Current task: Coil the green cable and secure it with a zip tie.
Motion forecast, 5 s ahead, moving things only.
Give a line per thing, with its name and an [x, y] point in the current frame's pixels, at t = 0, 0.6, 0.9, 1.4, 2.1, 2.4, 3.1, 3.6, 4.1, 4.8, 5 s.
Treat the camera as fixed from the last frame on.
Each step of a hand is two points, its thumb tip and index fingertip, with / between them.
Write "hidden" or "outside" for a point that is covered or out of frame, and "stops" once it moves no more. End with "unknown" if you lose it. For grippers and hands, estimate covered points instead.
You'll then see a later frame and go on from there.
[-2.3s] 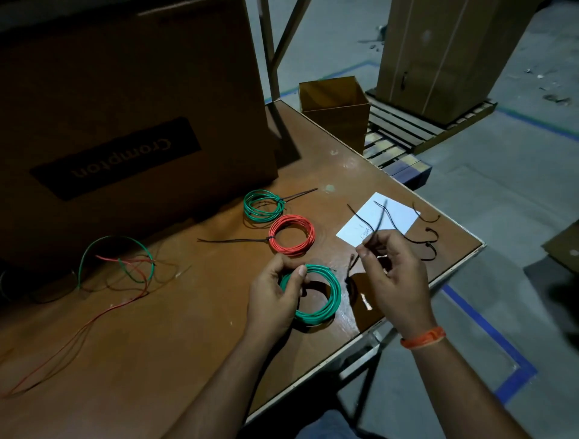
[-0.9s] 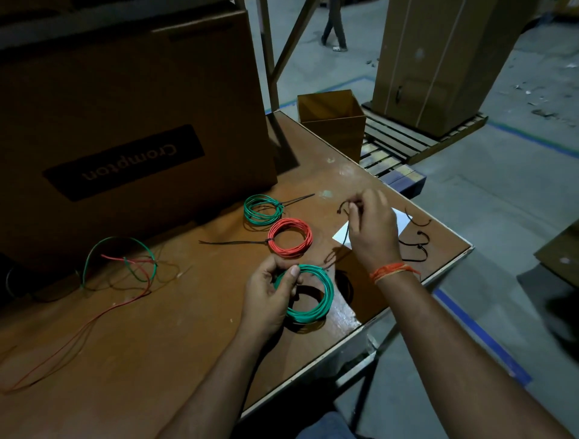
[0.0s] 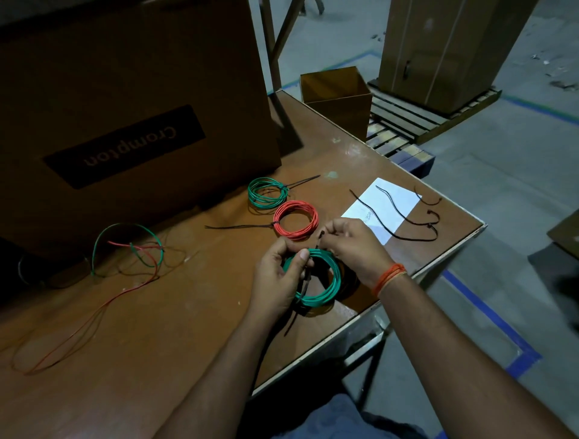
large green cable coil: [313, 278] [313, 279] [313, 278] [312, 276] [314, 285] [315, 284] [317, 283] [319, 284] [321, 292] stops
black zip tie: [306, 276] [317, 268] [311, 271] [308, 274] [313, 252] [314, 251] [313, 252] [315, 260] [330, 233] [322, 239] [336, 228]
left hand: [306, 252]/[306, 255] [307, 252]/[316, 246] [307, 250]/[314, 253] [308, 245]/[311, 264] [309, 247]/[311, 267] [310, 246]/[312, 267] [310, 248]/[315, 263] [311, 252]/[317, 264] [318, 258]/[317, 279] [316, 251]/[315, 275] [322, 255]/[327, 259]
right hand: [320, 242]/[319, 244] [315, 246]/[321, 241] [335, 251]/[331, 244] [314, 289]/[310, 283] [319, 252]/[319, 269] [321, 248]/[321, 268] [318, 242]/[323, 264] [313, 230]/[321, 251] [344, 182]/[340, 193] [319, 246]/[319, 233] [331, 236]/[330, 240]

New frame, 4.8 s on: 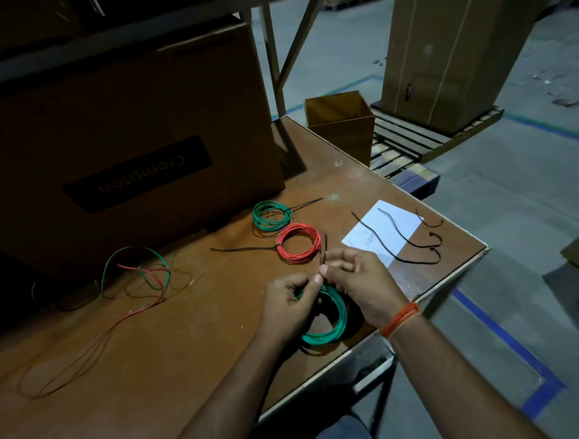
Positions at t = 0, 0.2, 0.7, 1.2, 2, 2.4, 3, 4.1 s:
large green cable coil: [321, 315] [322, 314] [328, 320] [323, 317] [301, 304] [306, 313] [287, 317] [284, 310]
black zip tie: [324, 262] [337, 251] [343, 250] [326, 261] [300, 273] [304, 268] [281, 238] [290, 281]
left hand: [318, 275]/[317, 298] [324, 279]/[329, 283] [331, 287]/[329, 297] [318, 280]/[321, 288] [293, 279]/[289, 264] [299, 286]/[298, 283] [279, 277]/[276, 290] [281, 273]/[278, 277]
right hand: [321, 269]/[321, 256] [333, 259]/[332, 263] [336, 260]/[336, 264] [326, 255]/[326, 252] [304, 277]/[294, 266] [300, 258]/[297, 276] [266, 246]/[263, 254] [291, 289]/[290, 277]

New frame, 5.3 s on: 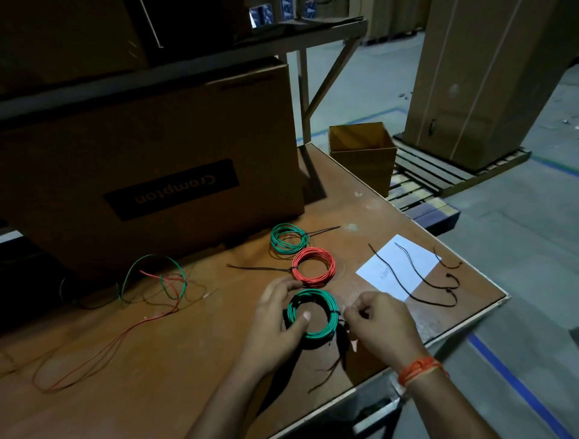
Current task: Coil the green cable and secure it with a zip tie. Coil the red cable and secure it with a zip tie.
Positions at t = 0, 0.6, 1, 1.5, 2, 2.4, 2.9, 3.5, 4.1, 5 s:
black zip tie: [339, 317] [344, 316] [337, 334] stops
long red cable: [131, 329] [131, 329] [131, 329] [131, 329] outside outside [17, 431] outside outside outside
left hand: [308, 313]/[304, 284] [315, 317]/[304, 293] [222, 311]/[218, 298] [104, 354]/[104, 345] [87, 395]/[81, 369] [69, 417]/[80, 414] [30, 430]/[40, 425] outside outside outside
right hand: [346, 306]/[355, 322] [345, 301]/[351, 314] [229, 316]/[237, 319] [144, 316]/[144, 304] [137, 343]/[116, 342] [133, 358]/[119, 357] [143, 335]/[161, 338] [138, 430]/outside outside outside

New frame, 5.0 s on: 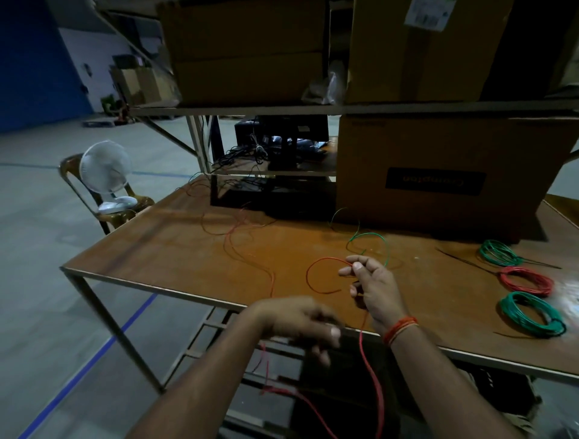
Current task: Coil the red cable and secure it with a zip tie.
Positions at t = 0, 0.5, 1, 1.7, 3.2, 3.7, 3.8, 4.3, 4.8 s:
long red cable: [274, 317] [254, 293] [268, 305] [288, 319] [278, 310] [306, 352] [323, 359] [401, 306] [428, 261]
left hand: [337, 331]/[343, 330] [271, 284]/[256, 269] [300, 290]/[298, 293] [275, 309]/[279, 310] [201, 282]/[196, 268] [281, 326]/[277, 336] [302, 344]/[296, 352] [383, 313]/[389, 319] [386, 268]/[392, 279]
right hand: [356, 264]/[346, 260] [359, 267]/[348, 265] [349, 267]/[338, 266] [340, 275]/[330, 273] [315, 286]/[305, 284] [334, 297]/[324, 293] [350, 301]/[340, 297] [421, 305]/[409, 303] [445, 260]/[434, 256]

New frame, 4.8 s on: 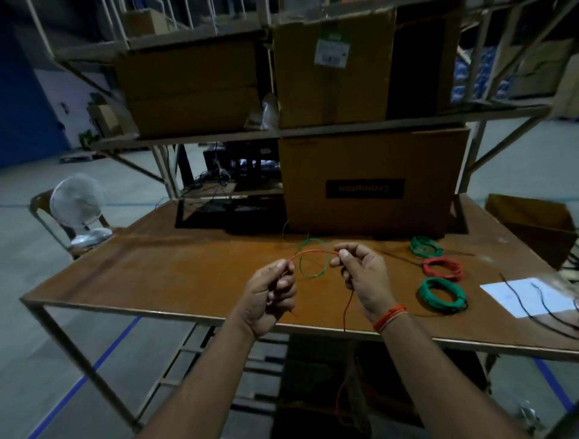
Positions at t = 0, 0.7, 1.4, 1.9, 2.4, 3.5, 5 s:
long red cable: [326, 253] [314, 238] [326, 234] [307, 209] [326, 213] [298, 197] [320, 246]
left hand: [288, 261]/[295, 269] [287, 186]/[305, 188] [315, 208]/[311, 224] [284, 186]/[297, 187] [315, 196]/[321, 206] [267, 182]/[271, 184] [311, 208]/[314, 226]
right hand: [344, 251]/[335, 249] [344, 303]/[337, 289] [333, 213]/[335, 212] [329, 215]/[318, 226] [345, 193]/[340, 216] [341, 240]/[343, 227] [325, 217]/[324, 212]

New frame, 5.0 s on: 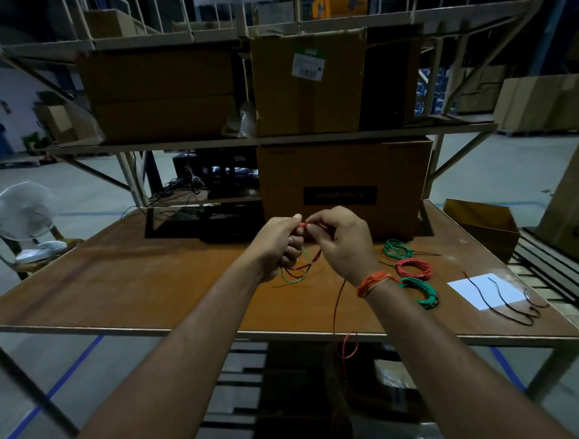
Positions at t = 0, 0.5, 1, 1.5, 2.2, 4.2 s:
long red cable: [308, 252] [309, 252] [308, 254] [282, 227] [304, 225] [275, 261]
left hand: [298, 214]/[301, 232] [296, 223]/[298, 241] [295, 226]/[295, 244] [264, 209]/[261, 214] [288, 196]/[287, 208] [247, 230]/[239, 250]
right hand: [312, 223]/[310, 219] [319, 217]/[317, 224] [316, 223]/[313, 229] [317, 279]/[314, 279] [314, 297]/[317, 297] [310, 327]/[308, 314]

